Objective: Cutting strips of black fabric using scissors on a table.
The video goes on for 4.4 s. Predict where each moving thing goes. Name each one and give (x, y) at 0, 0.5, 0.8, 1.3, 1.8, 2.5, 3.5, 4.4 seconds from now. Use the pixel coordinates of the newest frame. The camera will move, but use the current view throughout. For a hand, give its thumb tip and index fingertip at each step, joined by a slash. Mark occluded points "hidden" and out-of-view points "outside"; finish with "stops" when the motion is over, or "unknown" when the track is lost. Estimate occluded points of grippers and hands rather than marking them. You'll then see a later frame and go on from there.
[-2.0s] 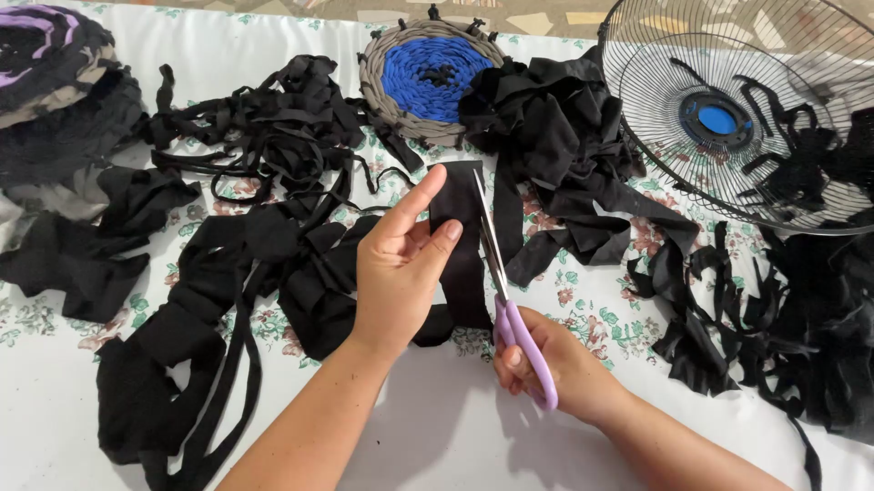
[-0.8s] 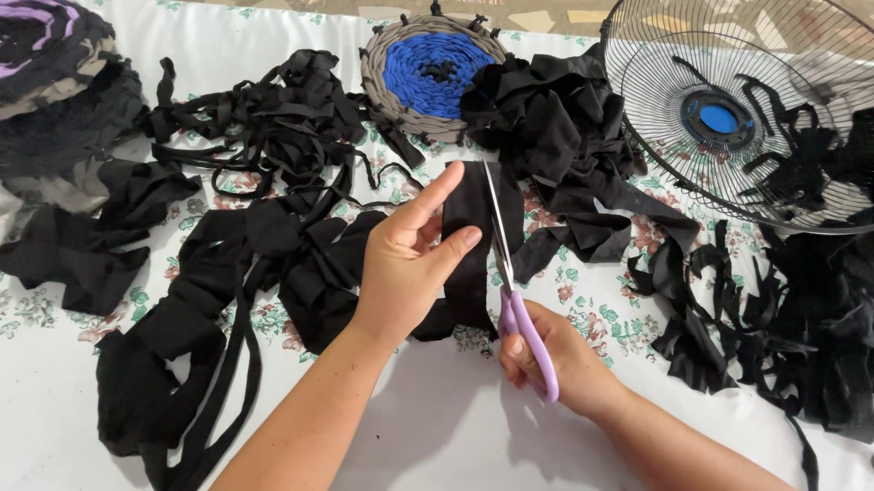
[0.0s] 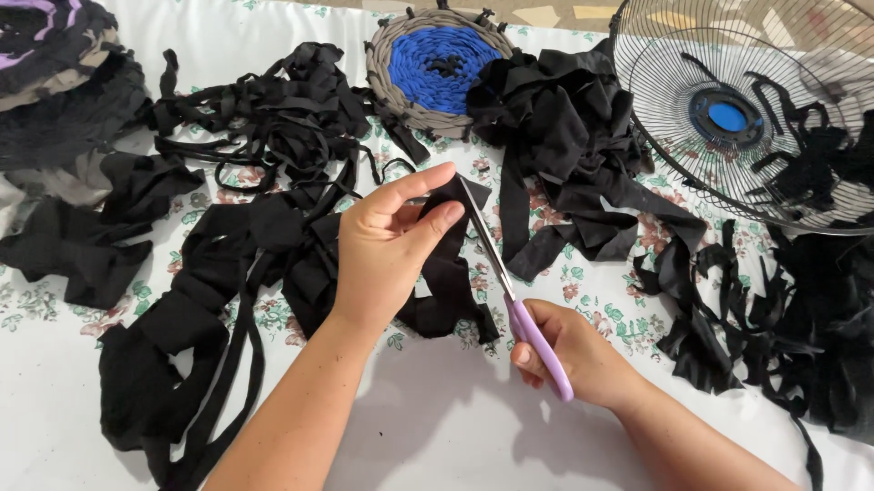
purple-handled scissors: (513, 299) (524, 291) (518, 300) (528, 298) (535, 298) (536, 294) (553, 305) (556, 311)
black fabric strip: (445, 262) (451, 257) (433, 246) (444, 247) (446, 253) (454, 255) (443, 263) (432, 274)
left hand: (455, 211)/(451, 170) (458, 209)/(466, 201) (440, 199)/(445, 196) (446, 206)/(448, 211) (451, 218)/(452, 222) (464, 231)/(470, 226) (453, 242)/(455, 242) (462, 289)/(459, 281)
right hand: (511, 349)/(519, 345) (521, 338)/(528, 339) (518, 349)/(531, 348) (526, 344)/(547, 344) (538, 349)/(558, 338) (543, 349)/(543, 336) (563, 354)/(585, 342) (566, 352)/(588, 341)

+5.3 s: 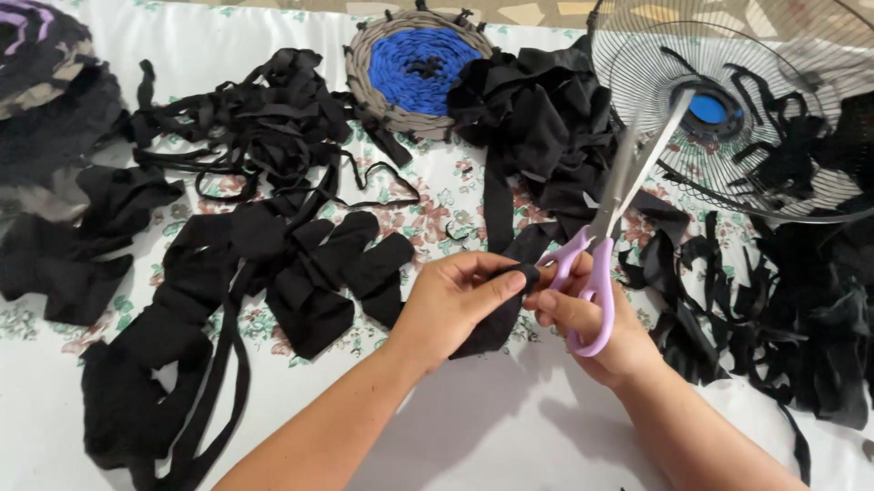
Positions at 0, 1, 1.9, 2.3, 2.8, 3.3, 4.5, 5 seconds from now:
purple-handled scissors: (601, 235) (634, 256) (612, 279) (596, 276) (514, 268) (513, 272) (560, 219) (563, 221)
black fabric strip: (494, 321) (512, 332) (497, 342) (493, 339) (474, 309) (476, 312) (477, 311) (505, 316)
long black fabric strip: (662, 211) (662, 211) (662, 211) (662, 211) (662, 211) (662, 211) (662, 211) (662, 244)
left hand: (517, 281)/(523, 274) (540, 303)/(536, 280) (524, 291)/(526, 291) (519, 284)/(522, 279) (471, 243)/(478, 240) (477, 245)/(480, 247) (485, 256)/(482, 231) (512, 280)/(518, 267)
right hand: (546, 302)/(546, 272) (554, 293)/(555, 288) (541, 299)/(578, 283) (538, 298)/(563, 269) (501, 333)/(535, 284) (500, 328)/(537, 294) (609, 229)/(626, 226) (548, 272)/(532, 264)

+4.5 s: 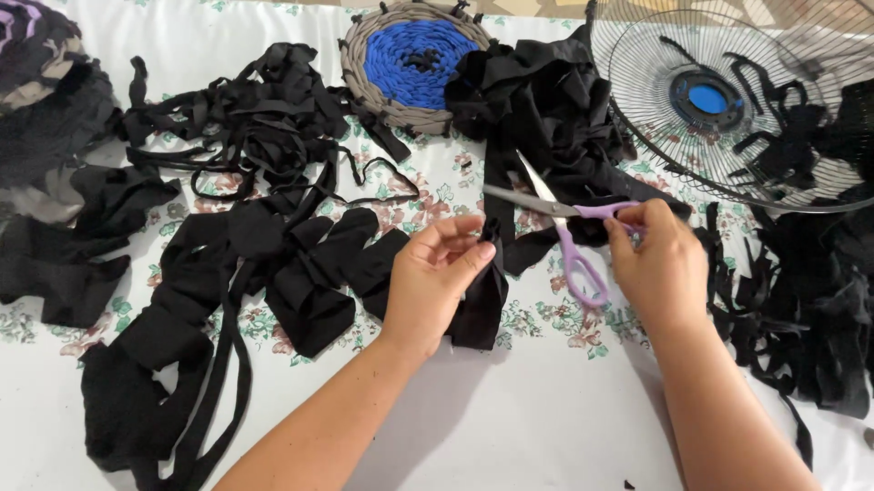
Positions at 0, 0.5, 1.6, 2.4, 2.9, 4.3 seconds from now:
black fabric strip: (481, 307) (509, 311) (527, 331) (526, 329) (513, 340) (513, 340)
long black fabric strip: (653, 195) (671, 237) (668, 254) stops
left hand: (489, 251)/(485, 226) (516, 275)/(522, 262) (539, 296)/(537, 276) (536, 306)/(530, 300) (519, 292)/(520, 283) (526, 317)/(534, 306)
right hand: (612, 223)/(629, 219) (552, 267)/(536, 259) (553, 283)/(553, 265) (559, 290)/(563, 257) (535, 308)/(553, 287) (543, 306)/(545, 298)

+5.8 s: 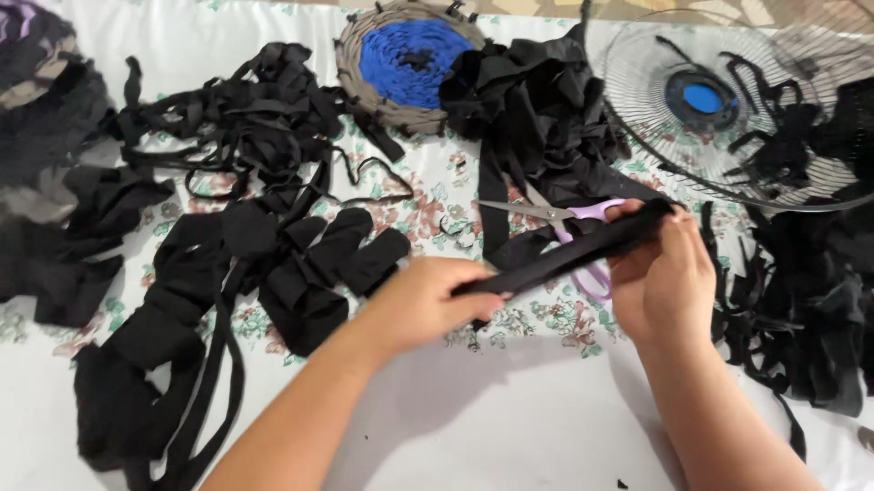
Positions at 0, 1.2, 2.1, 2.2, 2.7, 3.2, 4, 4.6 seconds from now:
black fabric strip: (546, 266) (526, 288) (457, 251) (457, 251) (455, 252) (451, 254) (451, 252) (519, 265)
long black fabric strip: (655, 213) (664, 248) (653, 240) (653, 240) (653, 244) (651, 245) (650, 246) (637, 232)
left hand: (498, 310)/(501, 303) (503, 296)/(503, 284) (515, 293)/(516, 282) (511, 295)/(507, 286) (525, 291)/(510, 300) (531, 291)/(528, 283) (522, 289)/(515, 282) (454, 260)/(465, 215)
right hand: (672, 215)/(655, 203) (593, 250)/(585, 250) (549, 288)/(540, 279) (562, 279)/(552, 269) (555, 286)/(548, 280) (562, 281)/(553, 269) (545, 286)/(547, 276) (649, 232)/(652, 231)

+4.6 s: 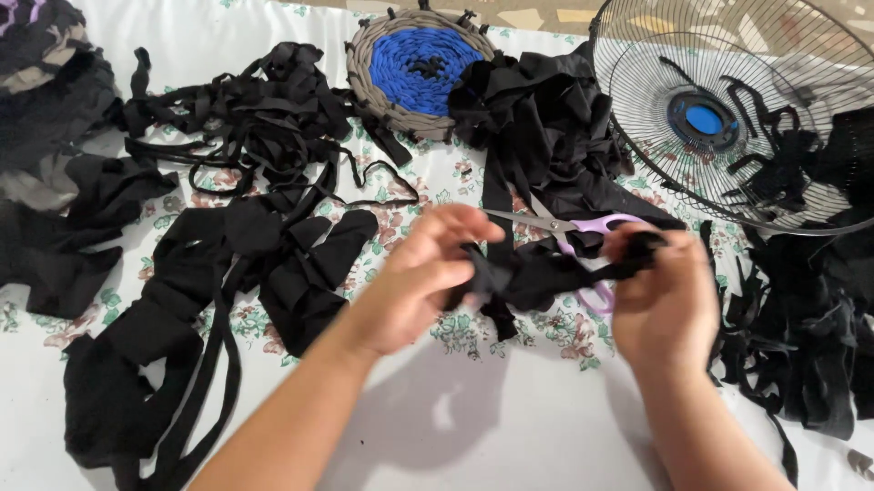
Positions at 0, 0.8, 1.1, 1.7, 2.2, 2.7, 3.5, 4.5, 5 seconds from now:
black fabric strip: (526, 277) (541, 285) (534, 297) (503, 333) (517, 317) (525, 309) (536, 314) (527, 316) (537, 300)
long black fabric strip: (642, 250) (665, 267) (659, 267) stops
left hand: (462, 269)/(475, 225) (493, 261)/(499, 291) (522, 287)/(529, 303) (512, 283)/(500, 287) (532, 306)/(533, 292) (532, 318)/(543, 279) (537, 311)/(543, 296) (518, 295)/(519, 279) (522, 302)/(516, 298)
right hand: (654, 251)/(656, 250) (600, 311)/(600, 303) (567, 331)/(572, 329) (525, 335)/(522, 330) (562, 290)/(547, 283) (563, 305)/(550, 304) (571, 295)/(563, 284) (550, 317)/(543, 299) (567, 283)/(562, 280)

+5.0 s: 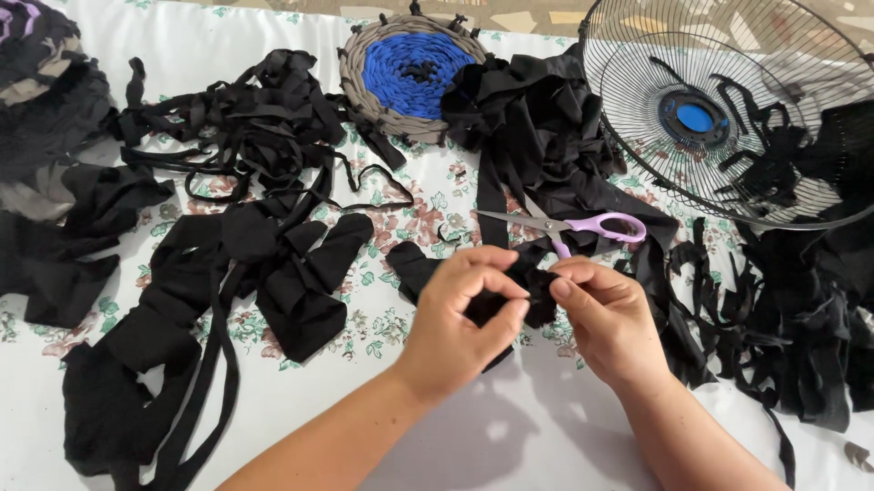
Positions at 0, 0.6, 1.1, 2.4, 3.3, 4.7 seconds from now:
black fabric strip: (533, 300) (526, 309) (519, 318) (520, 267) (472, 273) (508, 264)
long black fabric strip: (650, 266) (648, 267) (651, 268) (630, 274) (590, 290) (601, 323)
left hand: (517, 303)/(511, 299) (522, 300)/(514, 280) (527, 310)/(527, 304) (468, 261)/(471, 253) (436, 222)/(434, 220) (354, 188)/(364, 198)
right hand: (563, 283)/(558, 280) (553, 302)/(548, 296) (551, 315)/(551, 305) (677, 236)/(674, 231) (661, 252)/(658, 260) (637, 225)/(630, 271)

